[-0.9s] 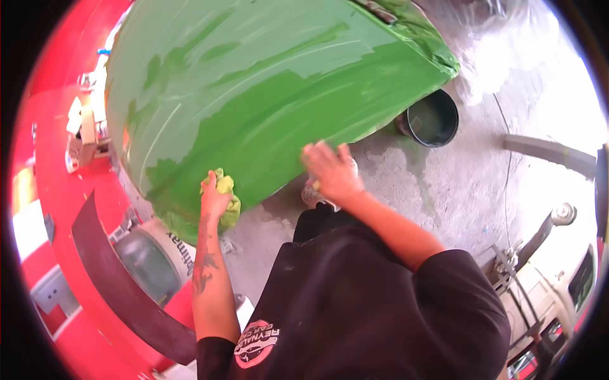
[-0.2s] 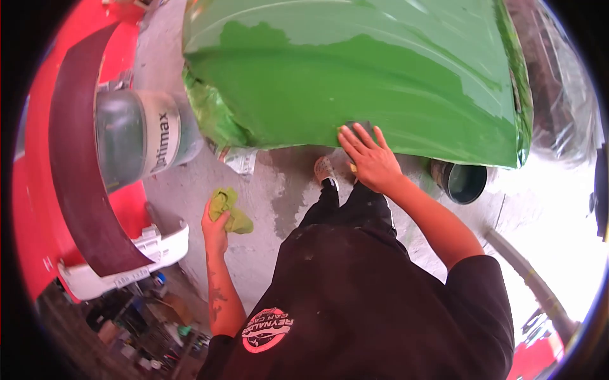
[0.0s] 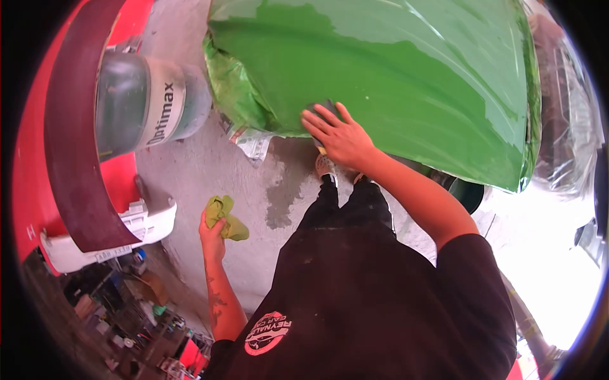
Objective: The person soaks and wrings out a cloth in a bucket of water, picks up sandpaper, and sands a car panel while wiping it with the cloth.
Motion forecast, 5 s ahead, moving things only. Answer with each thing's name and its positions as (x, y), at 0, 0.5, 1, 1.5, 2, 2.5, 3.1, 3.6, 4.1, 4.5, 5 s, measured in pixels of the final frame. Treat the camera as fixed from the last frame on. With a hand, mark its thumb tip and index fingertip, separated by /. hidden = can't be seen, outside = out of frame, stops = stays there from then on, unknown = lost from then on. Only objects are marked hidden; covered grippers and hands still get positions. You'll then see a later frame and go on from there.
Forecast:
yellow-green cloth: (226, 218) (246, 265) (242, 255) (277, 270) (307, 281) (316, 284) (303, 269) (305, 266) (311, 263) (317, 266) (311, 261)
dark sandpaper with yellow backing pad: (324, 117) (421, 116) (276, 58) (477, 139) (375, 68) (233, 27) (214, 32) (257, 59) (293, 110) (256, 71) (221, 38)
left hand: (223, 220)/(213, 203) (242, 266)/(237, 257) (238, 258)/(232, 250) (272, 269)/(268, 261) (303, 283)/(297, 275) (313, 285)/(307, 280) (301, 270)/(293, 264) (303, 268)/(295, 260) (308, 264)/(301, 255) (315, 268)/(308, 260) (310, 262)/(303, 255)
right hand: (316, 147)/(305, 119) (391, 125)/(406, 99) (260, 84)/(259, 57) (461, 152)/(471, 127) (369, 100)/(358, 69) (235, 49)/(223, 34) (219, 47)/(209, 41) (264, 83)/(246, 68) (306, 135)/(280, 122) unknown

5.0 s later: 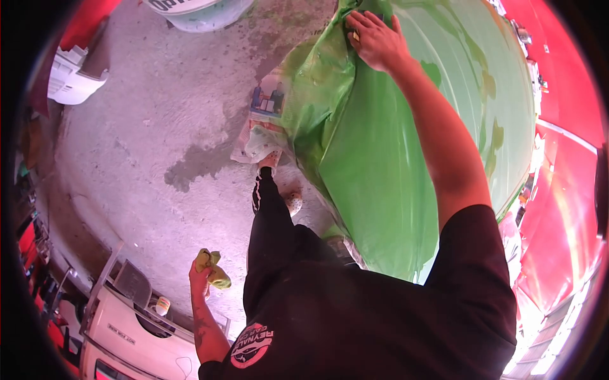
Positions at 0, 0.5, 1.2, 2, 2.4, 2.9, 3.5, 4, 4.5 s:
yellow-green cloth: (211, 268) (204, 261) (211, 272) (204, 267) (190, 239) (208, 252) (196, 263) (177, 237) (197, 224)
dark sandpaper with yellow backing pad: (366, 26) (378, 41) (373, 32) (368, 23) (398, 123) (411, 237) (387, 36) (388, 60) (411, 235)
left hand: (210, 269)/(205, 256) (203, 263)/(198, 249) (210, 274)/(205, 260) (202, 269)/(197, 255) (189, 241)/(185, 223) (205, 255)/(205, 237) (196, 264)/(190, 249) (175, 239)/(172, 220) (193, 226)/(200, 203)
right hand: (353, 34)/(351, 14) (354, 54)/(361, 29) unknown

